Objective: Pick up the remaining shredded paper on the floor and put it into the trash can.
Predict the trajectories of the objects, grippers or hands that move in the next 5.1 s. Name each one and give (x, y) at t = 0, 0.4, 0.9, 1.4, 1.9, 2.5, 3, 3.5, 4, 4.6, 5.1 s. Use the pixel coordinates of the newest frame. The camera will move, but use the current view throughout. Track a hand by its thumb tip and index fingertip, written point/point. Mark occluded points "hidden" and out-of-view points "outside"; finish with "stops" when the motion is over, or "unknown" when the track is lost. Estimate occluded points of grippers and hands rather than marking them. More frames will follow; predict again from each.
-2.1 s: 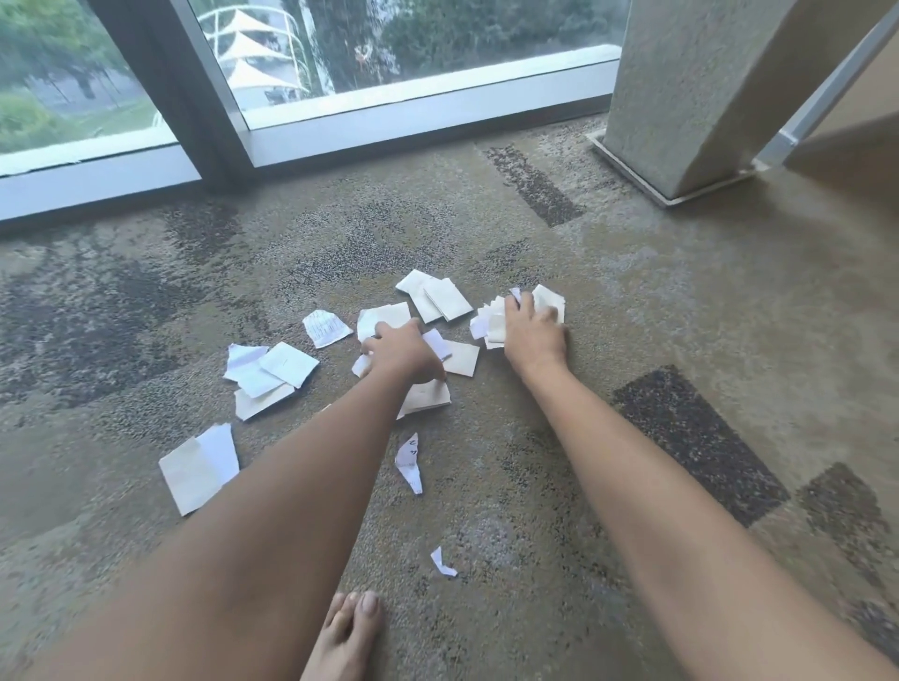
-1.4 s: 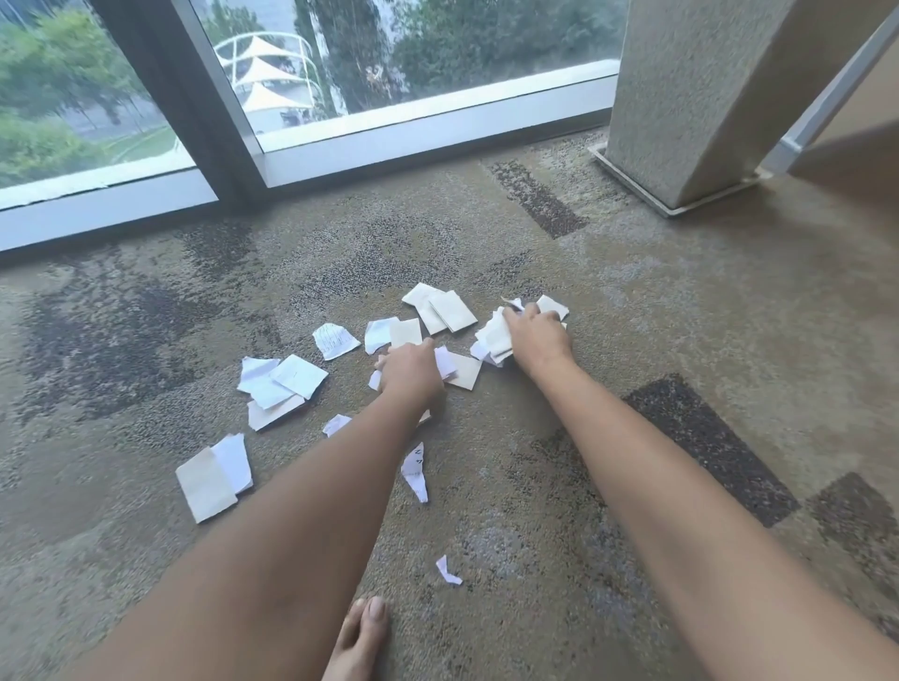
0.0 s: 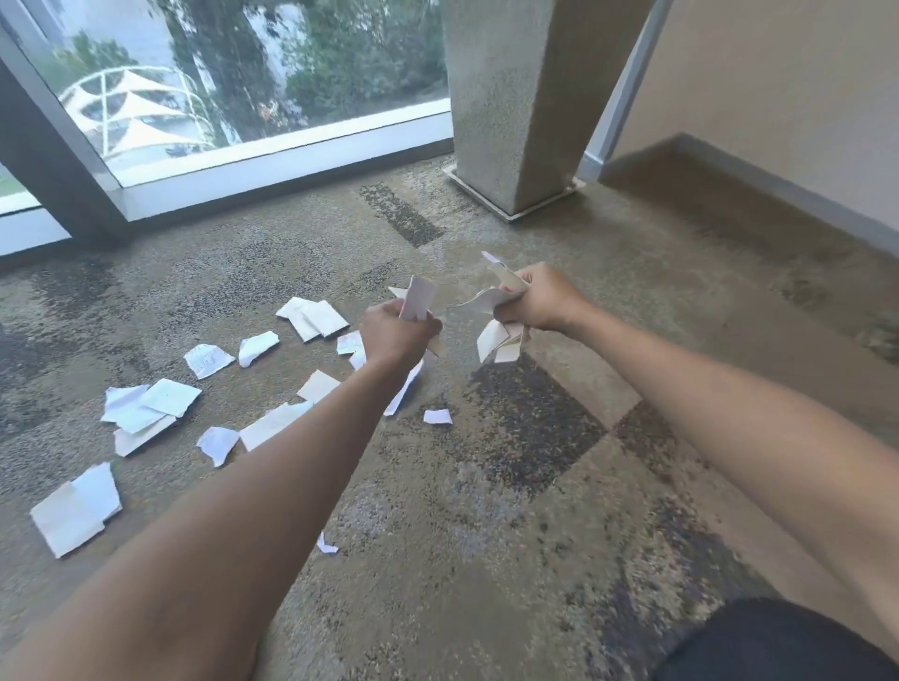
handful of cream and white paper scraps: (500, 312) (664, 273) outside outside hidden hidden hidden hidden hidden hidden hidden
handful of white and tan paper pieces: (416, 302) (563, 270) outside outside hidden hidden hidden hidden hidden hidden hidden
pile of white and beige paper squares: (146, 411) (146, 411) (146, 411) (146, 411) (146, 411) (146, 411) (146, 411) (149, 406) (160, 401) (194, 404) (273, 390)
bunch of lilac and cream paper pieces: (351, 348) (351, 348) (351, 348) (351, 348) (351, 348) (351, 348) (351, 348) (384, 358) (335, 410) (304, 447) (342, 443)
left hand: (447, 322)/(433, 314) (604, 299)/(584, 289) outside outside outside (643, 54)/(627, 53) (249, 389)/(184, 376) (240, 394)/(165, 381) (229, 402)/(183, 371) (174, 422)/(181, 405) (256, 399)/(260, 392)
right hand: (504, 315)/(512, 314) (667, 287)/(665, 285) outside outside outside (736, 270)/(747, 241) (360, 372)/(388, 331) (302, 383)/(356, 334) (226, 445)/(288, 375) (279, 438)/(287, 406) (328, 441)/(353, 421)

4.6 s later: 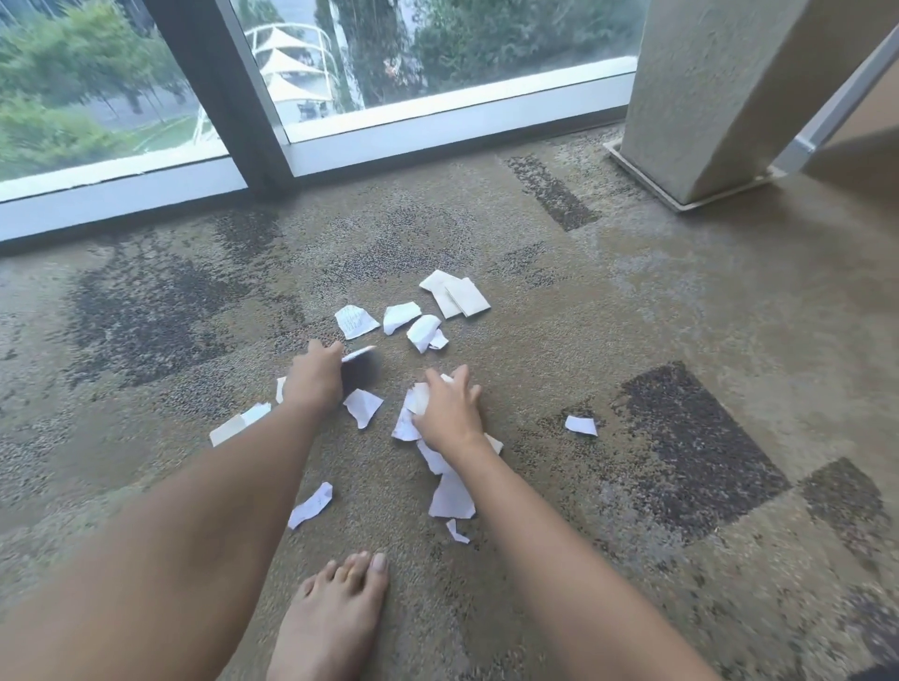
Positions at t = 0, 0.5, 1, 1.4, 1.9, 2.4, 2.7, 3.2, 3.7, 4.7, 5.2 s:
pile of white and beige paper squares: (337, 362) (412, 363) (473, 459) (454, 447) (452, 446) (468, 445) (450, 411) (448, 383) (448, 379) (459, 437) (451, 423)
bunch of lilac and cream paper pieces: (438, 428) (485, 436) (563, 402) (570, 431) (544, 445) (520, 452) (496, 464) (500, 463) (516, 465) (497, 445) (497, 443)
left hand: (326, 379)/(332, 364) (404, 374)/(408, 367) (475, 475)/(487, 469) (535, 506)/(515, 439) (471, 481)/(494, 439) (465, 451)/(483, 438) (445, 429)/(473, 399) (457, 396)/(467, 364) (467, 378)/(452, 364) (477, 467)/(479, 474) (464, 456)/(459, 463)
right hand: (418, 415)/(427, 384) (474, 433)/(501, 417) (587, 378)/(580, 401) (587, 412)/(582, 421) (543, 442)/(564, 441) (525, 464)/(529, 434) (494, 501)/(506, 422) (503, 500)/(540, 440) (512, 499)/(557, 474) (524, 467)/(511, 451) (531, 463)/(522, 452)

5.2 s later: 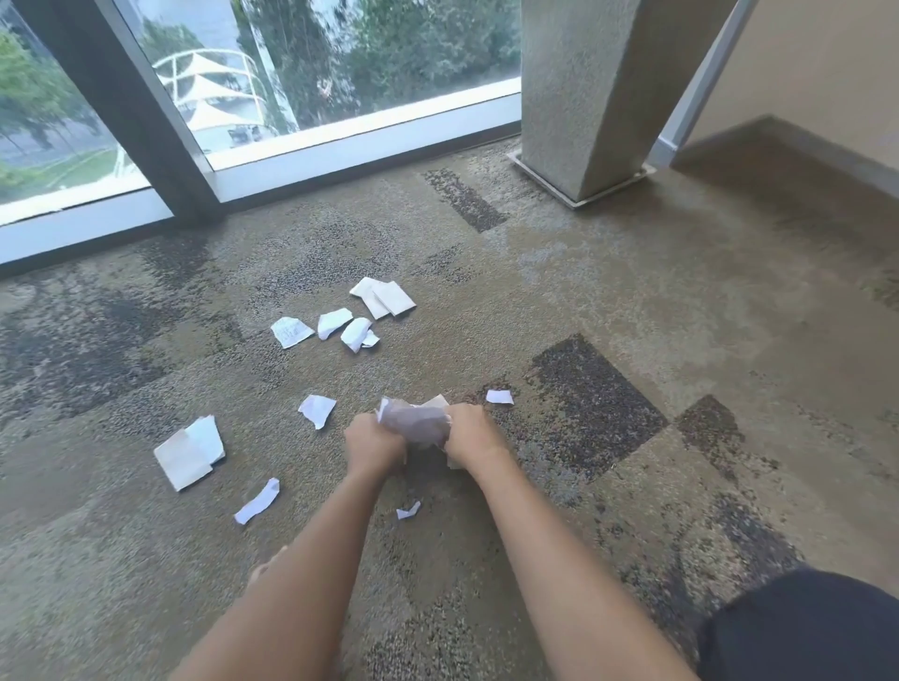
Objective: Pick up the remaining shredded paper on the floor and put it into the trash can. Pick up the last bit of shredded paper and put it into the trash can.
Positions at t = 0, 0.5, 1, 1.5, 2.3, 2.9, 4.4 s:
pile of white and beige paper squares: (393, 416) (366, 373) (451, 318) (760, 282) outside hidden hidden
bunch of lilac and cream paper pieces: (428, 423) (426, 430) (540, 363) outside outside hidden hidden
small rectangular paper scrap: (499, 397) (499, 397) (499, 397) (499, 397) (499, 397) (499, 397) (479, 408)
left hand: (397, 435)/(393, 442) (393, 385)/(373, 386) (489, 330)/(456, 329) (775, 322)/(721, 283) outside outside (398, 425)/(406, 427)
right hand: (456, 432)/(449, 426) (441, 447)/(435, 438) (525, 382)/(537, 377) (876, 351)/(887, 337) outside outside (468, 418)/(468, 417)

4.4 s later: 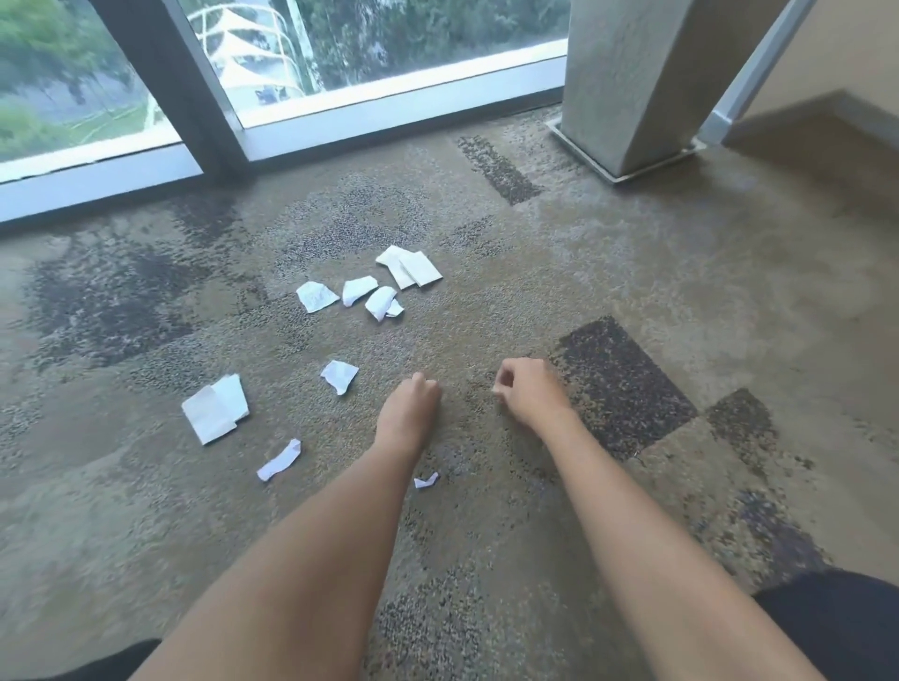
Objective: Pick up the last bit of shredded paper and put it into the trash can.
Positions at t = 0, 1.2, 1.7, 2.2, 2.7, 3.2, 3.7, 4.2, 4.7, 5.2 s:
beige and white paper pair: (215, 409) (215, 409) (215, 402) (211, 394) (170, 451) (376, 340) (384, 328) (358, 358) (360, 339) (333, 316)
narrow lilac paper strip: (279, 459) (297, 450) hidden hidden hidden hidden hidden hidden hidden hidden
left hand: (419, 396)/(426, 399) (289, 457)/(285, 451) (209, 428)/(216, 428) (323, 546)/(327, 538) (211, 409)/(204, 414) (370, 355)/(380, 342) (380, 325)/(388, 322) (334, 336)/(353, 345) (338, 306)/(341, 326) (341, 304)/(320, 298)
right hand: (490, 394)/(490, 394) (425, 502)/(418, 496) (355, 389)/(356, 374) (335, 392)/(345, 355) (341, 387)/(340, 366) (362, 344)/(372, 353) (413, 368)/(384, 366) (369, 318)/(370, 284) (362, 318)/(365, 302) (401, 260)/(391, 254)

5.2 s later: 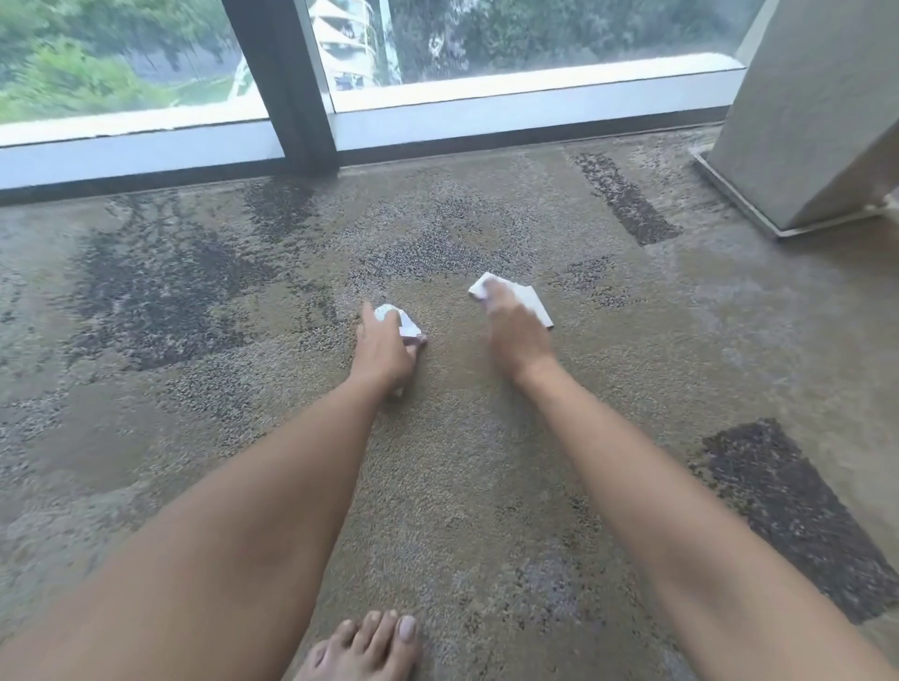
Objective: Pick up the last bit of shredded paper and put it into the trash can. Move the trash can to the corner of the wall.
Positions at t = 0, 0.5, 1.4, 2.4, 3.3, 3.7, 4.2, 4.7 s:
beige and white paper pair: (409, 351) (408, 355) (504, 407) outside hidden hidden hidden hidden
stack of three cream paper pieces: (514, 298) (504, 293) (557, 388) hidden hidden hidden hidden hidden
white scrap with writing: (399, 322) (399, 324) (500, 356) hidden hidden hidden hidden hidden
left hand: (422, 339)/(398, 327) (415, 336)/(408, 307) (507, 368)/(473, 356) unknown
right hand: (507, 300)/(494, 289) (465, 308)/(489, 283) (580, 374)/(591, 374) unknown

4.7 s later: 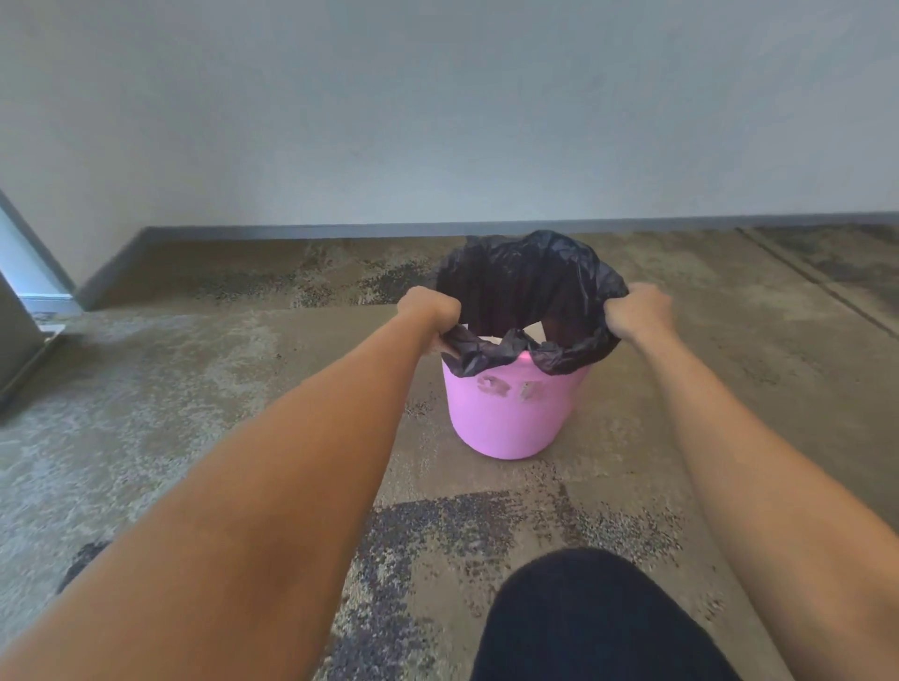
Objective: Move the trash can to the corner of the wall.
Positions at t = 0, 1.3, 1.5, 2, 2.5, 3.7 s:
pink trash can with black liner: (523, 344) outside outside (137, 55) (129, 114) (107, 134)
left hand: (442, 322)/(448, 325) outside outside (69, 105)/(59, 99) (70, 151)/(64, 149) (43, 161)/(41, 169)
right hand: (617, 310)/(614, 309) outside outside (238, 79)/(251, 88) (205, 123)/(209, 129) (172, 151)/(198, 163)

